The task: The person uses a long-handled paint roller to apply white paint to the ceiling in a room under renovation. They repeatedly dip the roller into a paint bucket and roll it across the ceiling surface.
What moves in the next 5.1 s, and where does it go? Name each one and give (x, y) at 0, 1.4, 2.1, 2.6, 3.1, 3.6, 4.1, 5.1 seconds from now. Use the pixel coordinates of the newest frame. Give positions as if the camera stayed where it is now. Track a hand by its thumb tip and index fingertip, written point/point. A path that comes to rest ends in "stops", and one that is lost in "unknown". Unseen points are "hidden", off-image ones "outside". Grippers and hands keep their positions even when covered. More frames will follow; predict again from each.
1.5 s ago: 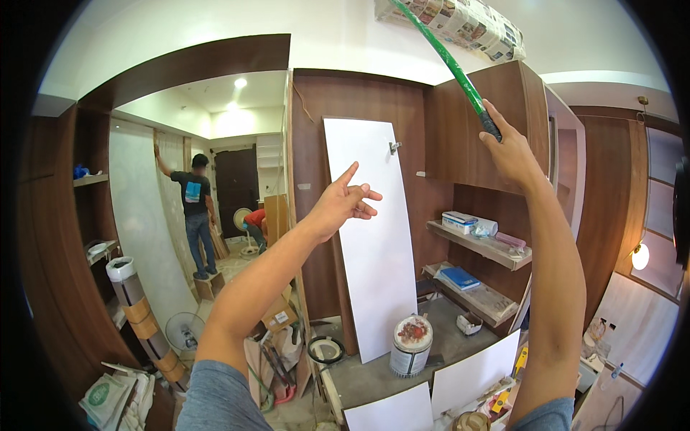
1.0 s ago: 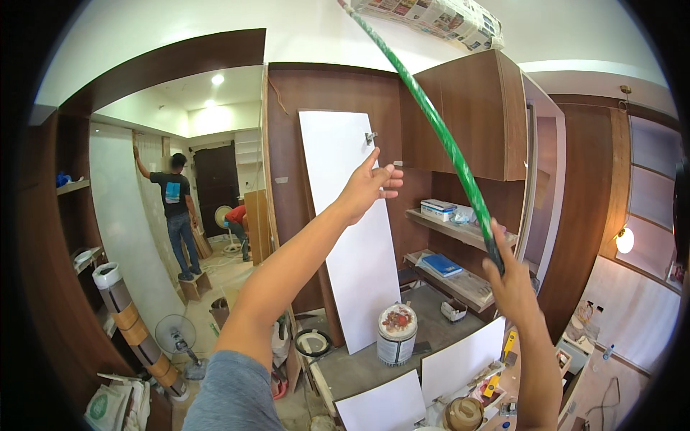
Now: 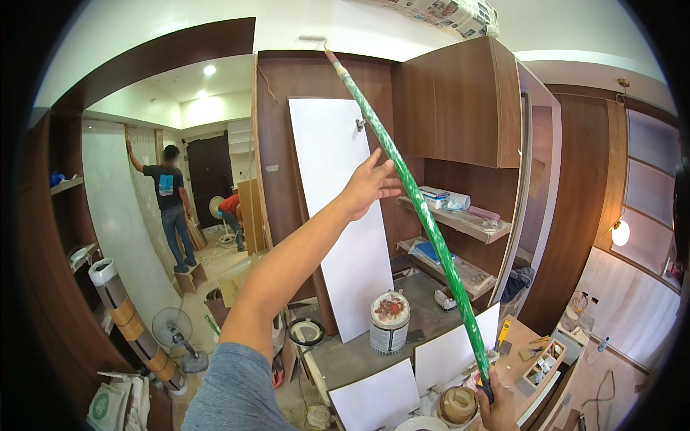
paint roller with long green pole: (404, 176) (394, 23) (401, 80) (403, 174) (392, 199) (398, 200) (415, 172) (405, 100)
left hand: (393, 161)/(381, 150) (336, 160)/(332, 144) (355, 151)/(346, 139) (382, 129)/(385, 125) (371, 153)/(372, 145) (378, 150)/(378, 143) (406, 151)/(396, 133) (380, 121)/(380, 120)
right hand: (483, 395)/(489, 372) (448, 112)/(449, 76) (471, 237)/(477, 185) (473, 391)/(486, 362) (463, 415)/(468, 400) (458, 416)/(464, 403) (460, 367)/(475, 333) (436, 274)/(432, 242)

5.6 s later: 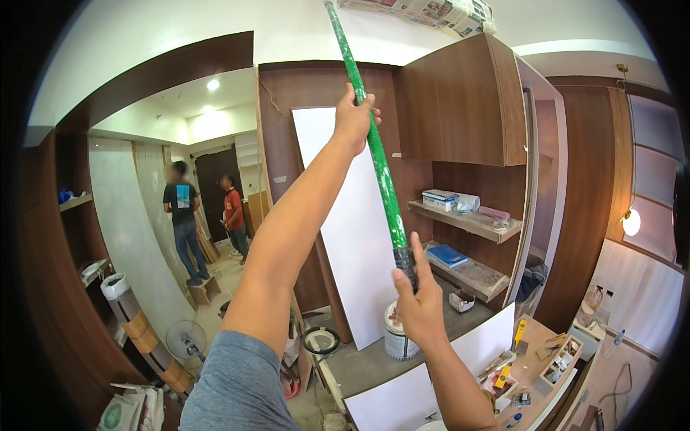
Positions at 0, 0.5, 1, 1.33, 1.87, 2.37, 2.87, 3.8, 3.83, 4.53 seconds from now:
paint roller with long green pole: (373, 138) (374, 144) (375, 140) (366, 99) (357, 50) (381, 51) (390, 44) (386, 47) (384, 43) (373, 56)
left hand: (375, 96)/(351, 86) (375, 116)/(354, 104) (391, 155)/(368, 135) (392, 200)/(378, 171) (363, 243)/(363, 197) (299, 392)/(345, 334) (275, 411)/(323, 404) (252, 420)/(282, 412) (252, 421)/(281, 412) (257, 430)/(283, 422)
right hand: (399, 270)/(415, 237) (402, 284)/(415, 248) (418, 305)/(429, 269) (418, 250)/(428, 213) (400, 135)/(410, 111) (432, 141)/(438, 118) (443, 130)/(447, 108) (447, 148)/(452, 120) (445, 140)/(449, 113) (422, 152)/(430, 122)

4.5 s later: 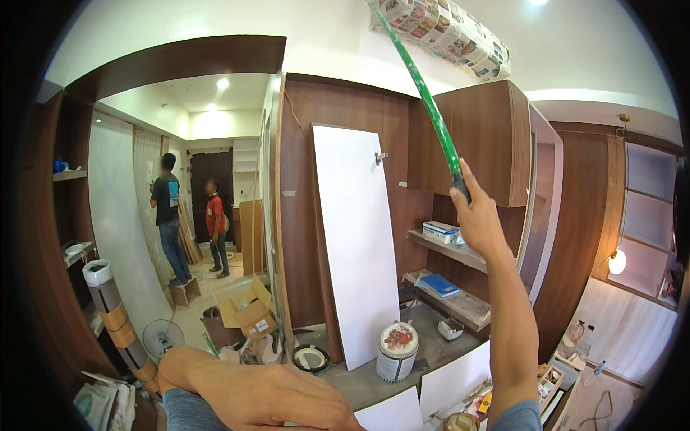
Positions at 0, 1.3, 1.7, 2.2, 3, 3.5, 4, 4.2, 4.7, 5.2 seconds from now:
paint roller with long green pole: (425, 94) (431, 160) (436, 171) (436, 159) (426, 217) (425, 241) (425, 255) (429, 239) (451, 204) (443, 205)
left hand: outside (440, 276)/(442, 273) (412, 201)/(412, 198) (404, 194)/(404, 191) (416, 189)/(393, 174) (416, 200)/(405, 187) (418, 212)/(412, 201) (420, 198)/(409, 183) (452, 189)/(439, 171) (438, 175)/(413, 154)
right hand: (456, 191)/(464, 164) (448, 303)/(463, 271) (456, 316)/(471, 283) (451, 293)/(466, 258) (450, 373)/(463, 346) (460, 423)/(466, 406) outside/(462, 419) (460, 420)/(467, 400) (474, 357)/(488, 324) (472, 367)/(485, 334)

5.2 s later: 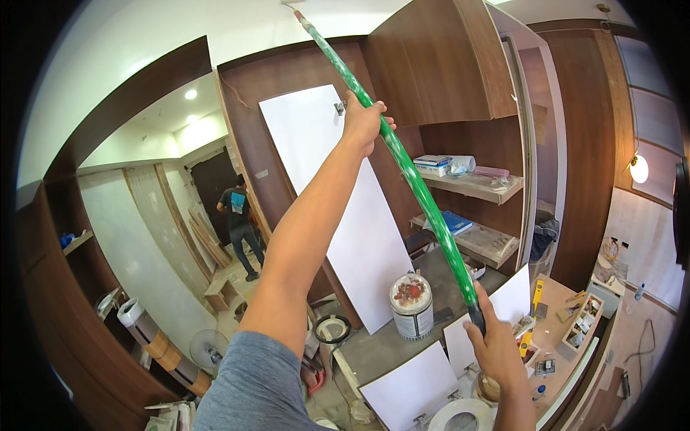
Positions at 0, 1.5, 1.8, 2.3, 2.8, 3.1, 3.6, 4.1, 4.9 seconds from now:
paint roller with long green pole: (389, 137) (388, 132) (382, 143) (388, 194) (376, 175) (376, 127) (382, 145) (309, 182) (128, 325)
left hand: (383, 105)/(353, 92) (373, 90)/(360, 80) (377, 113)/(351, 94) (366, 136)/(356, 126) (350, 113)/(341, 106) (359, 82)/(350, 76) (378, 115)/(367, 103) (279, 77)/(279, 85) (125, 354)/(136, 327)
right hand: (471, 327)/(483, 284) (475, 321)/(486, 275) (469, 345)/(483, 300) (485, 417)/(496, 392) (472, 392)/(486, 358) (456, 306)/(469, 254) (462, 339)/(479, 288) (432, 407)/(438, 381) outside

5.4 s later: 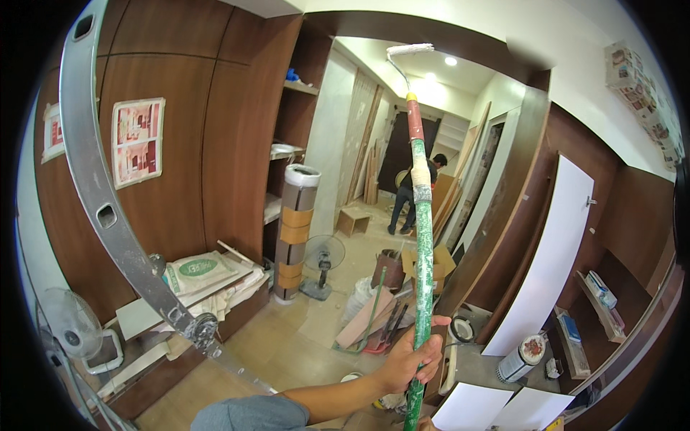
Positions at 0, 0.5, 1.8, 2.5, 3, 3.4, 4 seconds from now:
paint roller with long green pole: (424, 264) (384, 265) (448, 320) (453, 369) (449, 352) (446, 379) (411, 393)
left hand: (435, 336)/(448, 321) (399, 332)/(414, 330) (448, 360)/(471, 362) (457, 296)/(483, 289) (458, 323)/(468, 311) (451, 375)/(454, 374) outside
right hand: (415, 424)/outside (395, 419)/(402, 430) outside outside outside/(429, 428) outside/(426, 430) outside

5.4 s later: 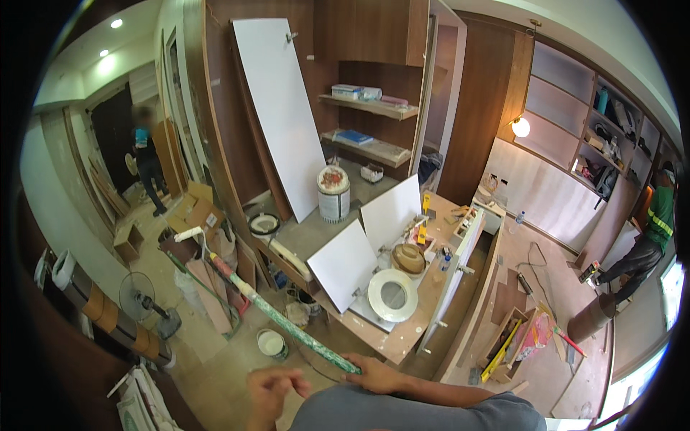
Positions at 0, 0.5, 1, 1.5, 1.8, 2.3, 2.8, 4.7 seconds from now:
paint roller with long green pole: (293, 329) (288, 339) (284, 346) (289, 340) (292, 344) (303, 349) (340, 374) (299, 352)
left hand: (285, 383)/(296, 375) (288, 422)/(291, 425) (273, 418)/(275, 419) (280, 420)/(282, 420) (279, 421)/(281, 422) (285, 426)/(287, 427) (291, 430)/(292, 430) outside
right hand: (342, 378)/(339, 357) (338, 380)/(334, 361) (332, 384)/(328, 363) (335, 384)/(331, 363) (337, 386)/(332, 365) (344, 383)/(341, 367) (372, 398)/(372, 386) (318, 364)/(318, 359)

